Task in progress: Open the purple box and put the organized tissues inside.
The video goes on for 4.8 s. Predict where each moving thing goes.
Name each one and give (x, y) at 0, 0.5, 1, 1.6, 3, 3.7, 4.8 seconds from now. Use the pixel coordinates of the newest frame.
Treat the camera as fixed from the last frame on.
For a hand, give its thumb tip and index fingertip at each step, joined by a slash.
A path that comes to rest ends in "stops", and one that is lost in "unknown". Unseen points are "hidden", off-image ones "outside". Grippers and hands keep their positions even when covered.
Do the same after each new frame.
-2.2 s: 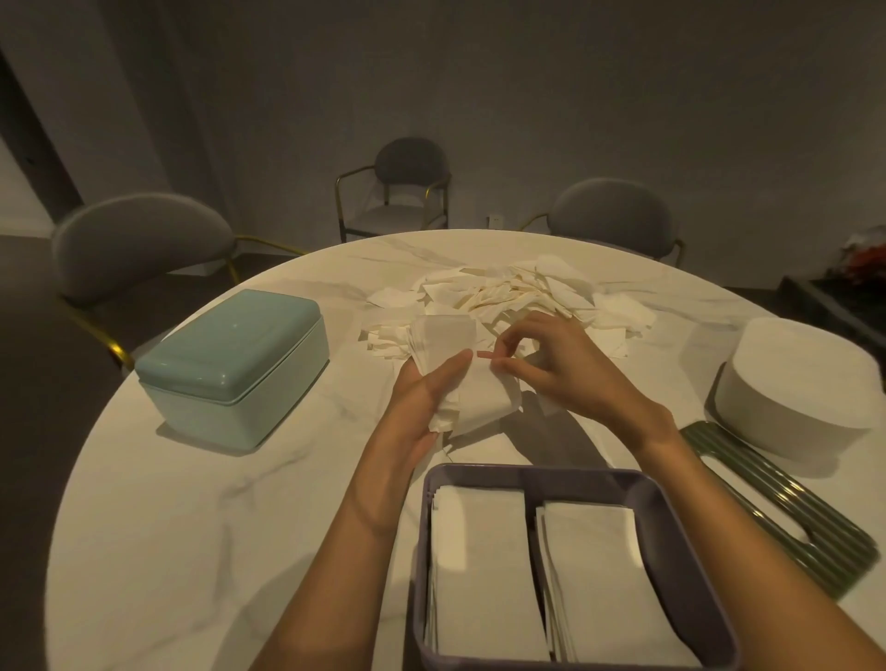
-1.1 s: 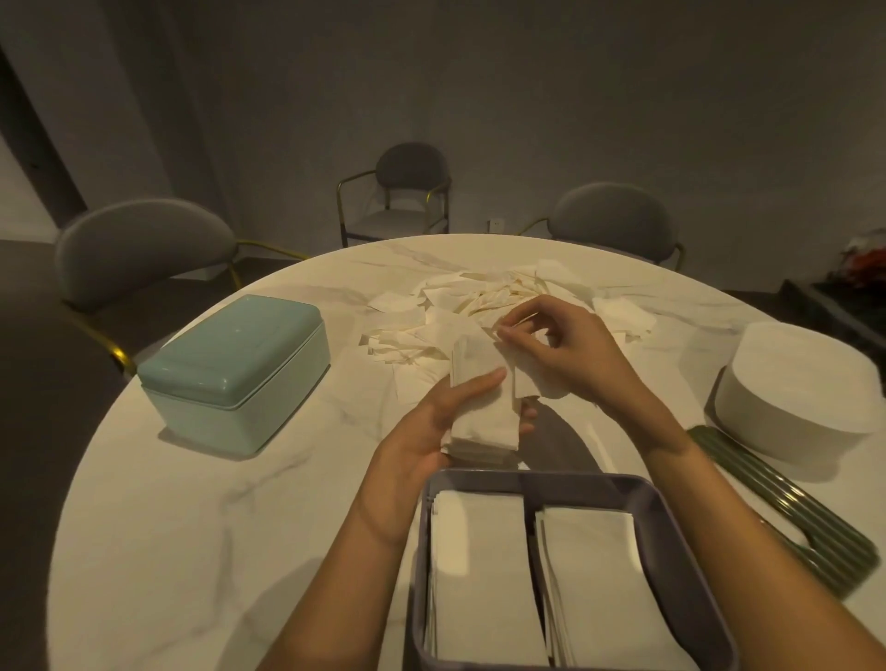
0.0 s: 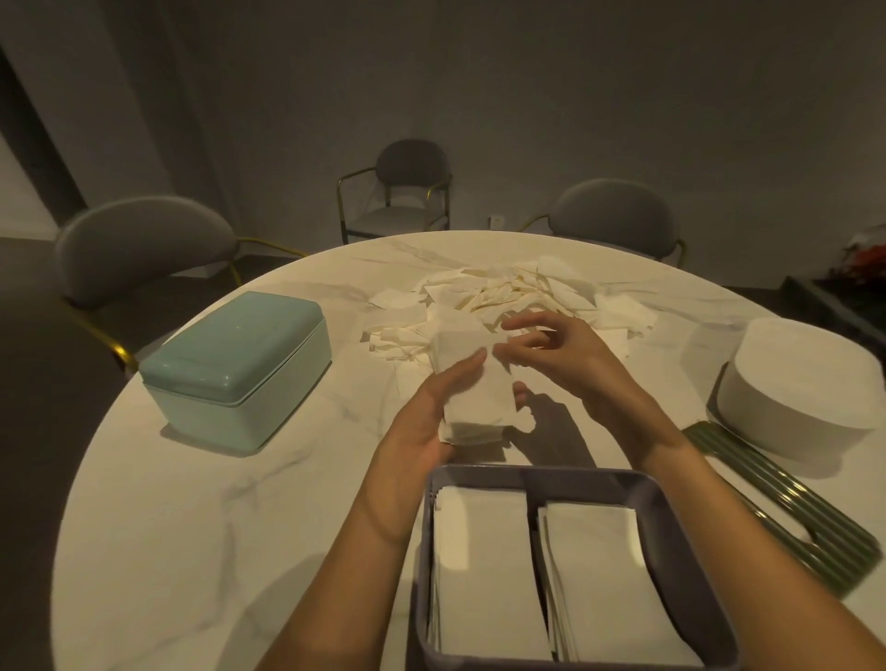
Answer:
stack of white tissues: (473, 385) (417, 377) (439, 387) (396, 378) (440, 384) (438, 387) (472, 404)
left hand: (491, 358)/(505, 369) (435, 367)/(447, 355) (426, 329)/(476, 368) (392, 324)/(422, 329) (425, 318)/(471, 322) (467, 368)/(468, 339) (505, 401)/(492, 366)
right hand: (494, 338)/(502, 320) (485, 440)/(482, 400) (494, 410)/(479, 388) (478, 364)/(468, 327) (479, 323)/(471, 305) (468, 340)/(469, 326) (499, 268)/(499, 267)

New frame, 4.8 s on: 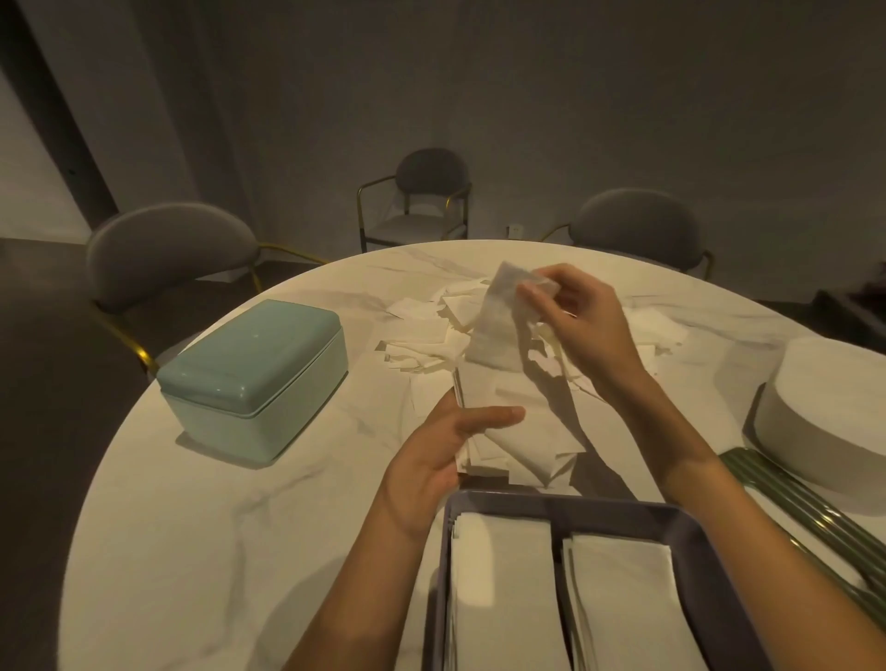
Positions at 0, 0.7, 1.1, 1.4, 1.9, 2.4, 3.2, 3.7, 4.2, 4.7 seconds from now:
stack of white tissues: (491, 422) (480, 412) (477, 416) (473, 412) (478, 408) (461, 409) (496, 419) (482, 415) (479, 410) (467, 411)
left hand: (527, 421)/(513, 382) (483, 366)/(493, 361) (473, 360)/(494, 363) (475, 361)/(495, 358) (438, 339)/(492, 347) (466, 369)/(479, 352) (534, 424)/(520, 384) (468, 345)/(504, 361) (446, 336)/(503, 354) (473, 366)/(493, 381)
right hand: (523, 281)/(523, 280) (502, 364)/(510, 333) (517, 326)/(521, 312) (512, 340)/(514, 329) (481, 356)/(485, 344) (525, 316)/(514, 307) (547, 261)/(548, 238) (488, 329)/(481, 318) (484, 338)/(478, 333) (524, 391)/(496, 385)

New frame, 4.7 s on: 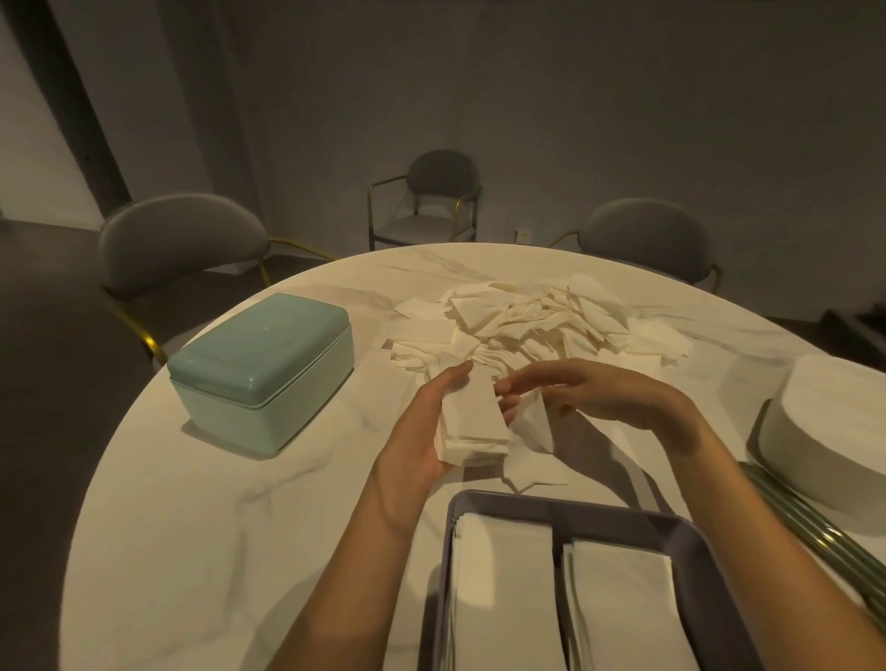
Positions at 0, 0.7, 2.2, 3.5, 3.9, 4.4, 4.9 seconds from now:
stack of white tissues: (472, 412) (497, 422) (489, 424) (574, 412) (632, 546) (690, 619) (664, 624)
left hand: (481, 368)/(499, 384) (532, 421)/(524, 383) (484, 343)/(529, 386) (555, 417)/(538, 372) (613, 484)/(562, 438) (673, 625)/(589, 528) (644, 654)/(581, 544)
right hand: (529, 395)/(501, 388) (532, 332)/(534, 307) (491, 392)/(484, 354) (604, 428)/(596, 381) (671, 456)/(634, 418) (631, 480)/(645, 461) (618, 516)/(651, 490)

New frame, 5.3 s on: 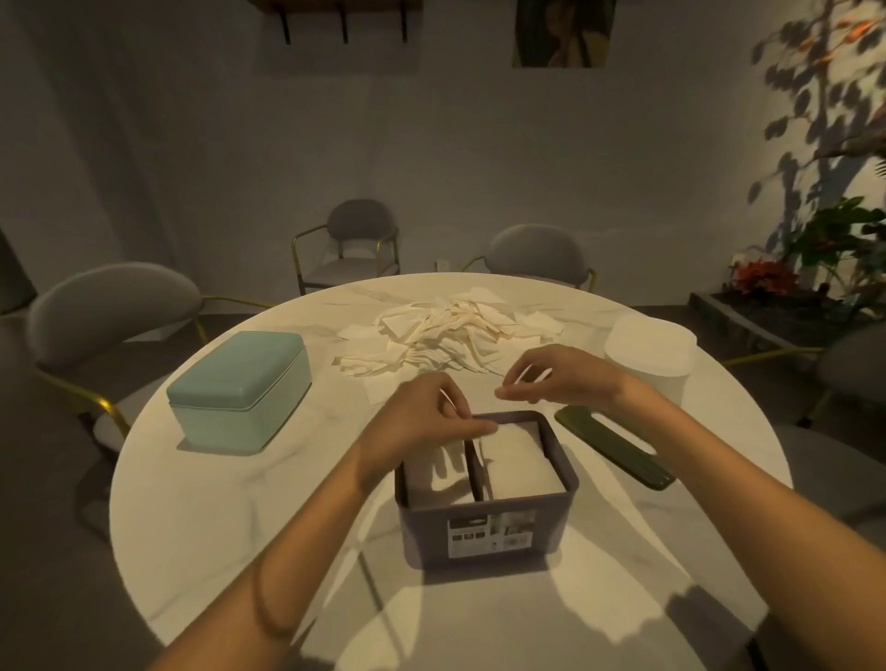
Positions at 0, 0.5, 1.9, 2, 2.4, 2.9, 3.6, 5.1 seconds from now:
stack of white tissues: hidden hidden (429, 354) (427, 358) (437, 380) (431, 385) (430, 379) (426, 378)
left hand: (498, 424)/(467, 411) (415, 362)/(412, 370) (407, 327)/(452, 344) (436, 341)/(452, 354) (456, 380)/(468, 385) (429, 350)/(452, 356) (447, 369)/(451, 373) (451, 369)/(444, 357)
right hand: (494, 389)/(508, 387) (445, 352)/(443, 331) (436, 328)/(432, 332) (434, 336)/(434, 336) (446, 313)/(444, 313) (444, 345)/(442, 330) (452, 339)/(455, 319) (431, 332)/(438, 334)

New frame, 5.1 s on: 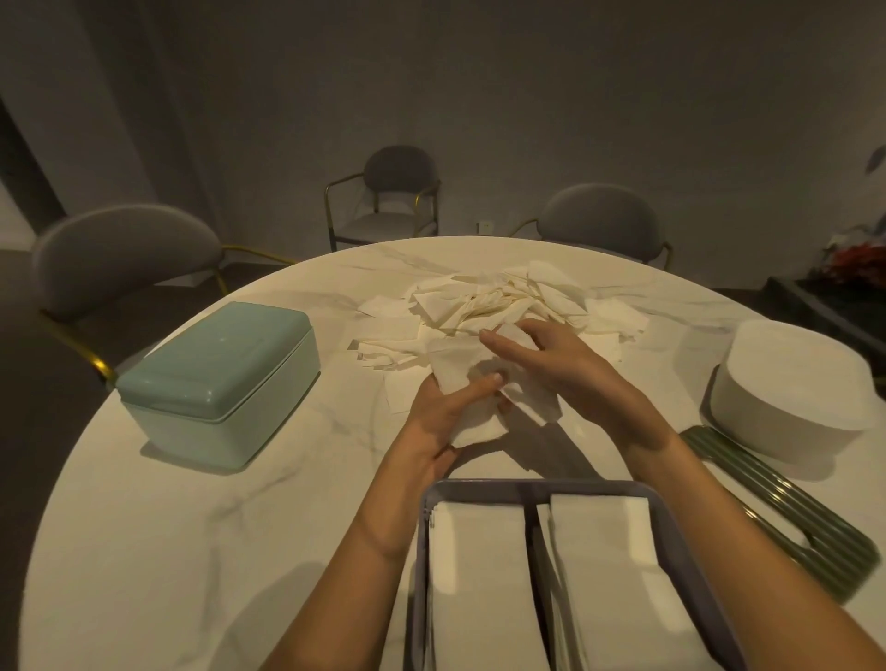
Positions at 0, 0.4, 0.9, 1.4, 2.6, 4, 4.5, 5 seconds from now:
stack of white tissues: (468, 387) (458, 380) (483, 403) (488, 407) (443, 389) (438, 388) (464, 399) (476, 410)
left hand: (504, 382)/(494, 359) (487, 365)/(471, 341) (481, 349)/(504, 369) (506, 383)/(522, 386) (432, 344)/(465, 356) (435, 339)/(454, 354) (459, 353)/(495, 373) unknown
right hand: (482, 329)/(489, 328) (502, 360)/(490, 341) (488, 372)/(489, 369) (494, 359)/(498, 356) (497, 273)/(494, 271) (508, 290)/(507, 276) (470, 348)/(459, 327) (483, 365)/(471, 329)

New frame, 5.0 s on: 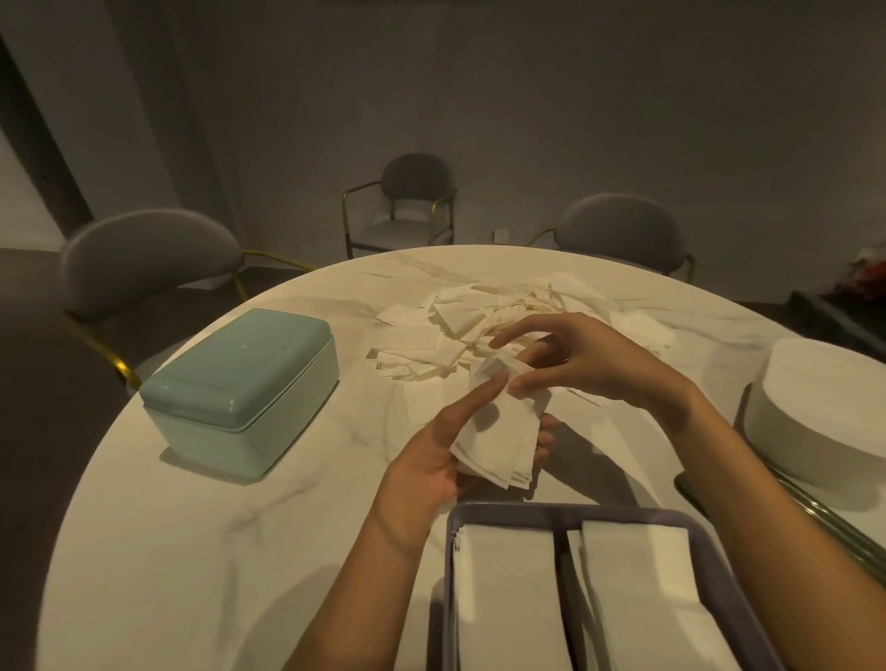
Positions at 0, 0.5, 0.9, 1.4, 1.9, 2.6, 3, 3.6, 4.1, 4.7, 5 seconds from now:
stack of white tissues: (500, 426) (510, 432) (527, 414) (532, 419) (531, 409) (529, 414) (521, 421) (551, 426) (531, 574) (522, 601) (517, 611)
right hand: (508, 379)/(496, 342) (533, 404)/(522, 376) (553, 421)/(549, 396) (535, 429)/(525, 366) (560, 407)/(551, 370) (560, 409)/(548, 373) (562, 425)/(557, 401) (582, 351)/(559, 336) (551, 555)/(549, 550) (520, 596)/(555, 578) (555, 518)/(569, 523)

